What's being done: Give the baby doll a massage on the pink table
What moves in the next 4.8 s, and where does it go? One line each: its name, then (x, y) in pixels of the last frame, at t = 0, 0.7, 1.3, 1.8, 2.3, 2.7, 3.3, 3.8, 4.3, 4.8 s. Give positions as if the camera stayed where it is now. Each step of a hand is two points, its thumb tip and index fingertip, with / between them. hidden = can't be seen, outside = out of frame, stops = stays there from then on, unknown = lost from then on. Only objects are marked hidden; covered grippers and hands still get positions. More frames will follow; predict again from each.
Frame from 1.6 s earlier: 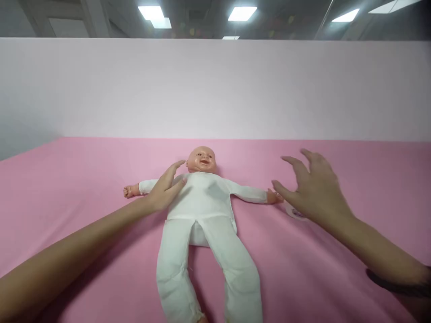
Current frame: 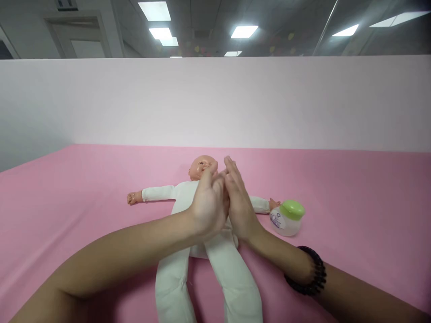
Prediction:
baby doll in white suit: (204, 219) (199, 211) (203, 211) (202, 211) (202, 210) (202, 208) (203, 207) (203, 207) (203, 208) (202, 212)
left hand: (219, 170)/(240, 170) (203, 203)/(199, 181) (196, 206)/(186, 182) (195, 204)/(190, 180) (198, 207)/(197, 182) (196, 208)/(210, 190) (197, 208)/(207, 187) (198, 212)/(211, 190) (197, 210)/(210, 192) (173, 196)/(189, 178)
right hand: (223, 184)/(222, 157) (203, 209)/(198, 187) (210, 207)/(215, 180) (209, 208)/(208, 183) (210, 206)/(206, 184) (211, 207)/(200, 196) (211, 206)/(201, 188) (213, 204)/(201, 190) (212, 201)/(204, 186) (230, 196)/(218, 184)

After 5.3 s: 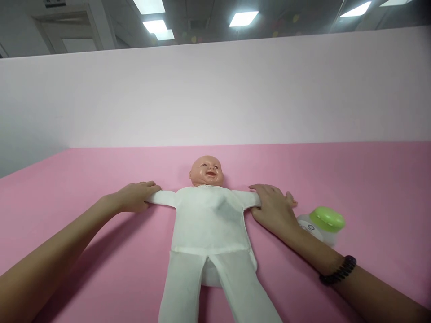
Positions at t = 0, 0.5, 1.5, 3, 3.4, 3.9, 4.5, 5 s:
left hand: (147, 203)/(159, 198) (159, 181)/(147, 159) (172, 190)/(172, 179) (174, 196)/(179, 184) (166, 183)/(170, 181) (176, 199)/(182, 186) (179, 206)/(186, 194) (176, 195)/(179, 180)
right hand: (259, 205)/(250, 190) (253, 195)/(290, 180) (244, 208)/(239, 187) (247, 198)/(252, 183) (254, 190)/(260, 183) (239, 209)/(236, 193) (240, 213)/(233, 200) (246, 201)/(247, 183)

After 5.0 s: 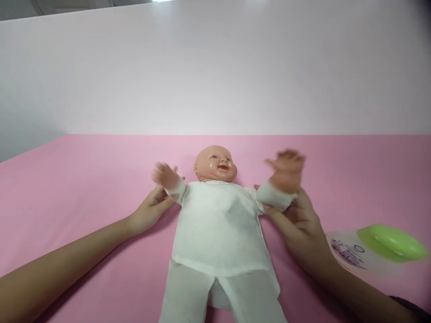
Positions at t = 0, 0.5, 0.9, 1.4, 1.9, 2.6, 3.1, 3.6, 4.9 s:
left hand: (178, 193)/(182, 175) (170, 181)/(176, 176) (180, 194)/(182, 174) (184, 205)/(190, 184) (174, 184)/(180, 179) stops
right hand: (264, 204)/(266, 182) (271, 194)/(277, 180) (262, 208)/(262, 184) (257, 219)/(246, 205) (266, 197)/(269, 185) (260, 201)/(266, 188) (258, 201)/(266, 189) (257, 203)/(264, 189) (254, 204)/(261, 190)

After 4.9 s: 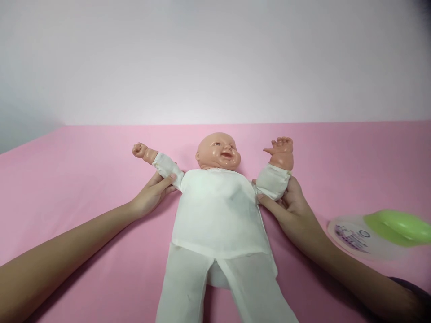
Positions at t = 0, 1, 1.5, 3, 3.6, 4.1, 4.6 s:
left hand: (175, 173)/(181, 165) (176, 173)/(181, 168) (176, 173)/(182, 168) (176, 183)/(176, 161) (162, 165)/(162, 158) (176, 181)/(173, 156) (146, 163)/(140, 165)

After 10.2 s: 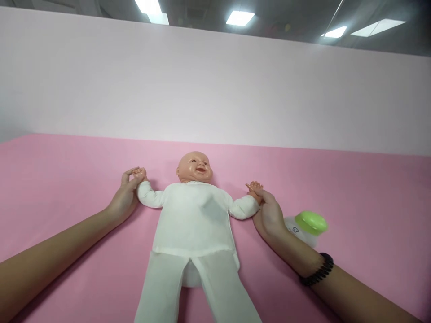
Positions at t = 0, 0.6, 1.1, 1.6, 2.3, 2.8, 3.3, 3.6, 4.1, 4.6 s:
right hand: (253, 189)/(253, 185) (226, 185)/(220, 189) (239, 186)/(233, 183) (250, 241)/(235, 243) unknown

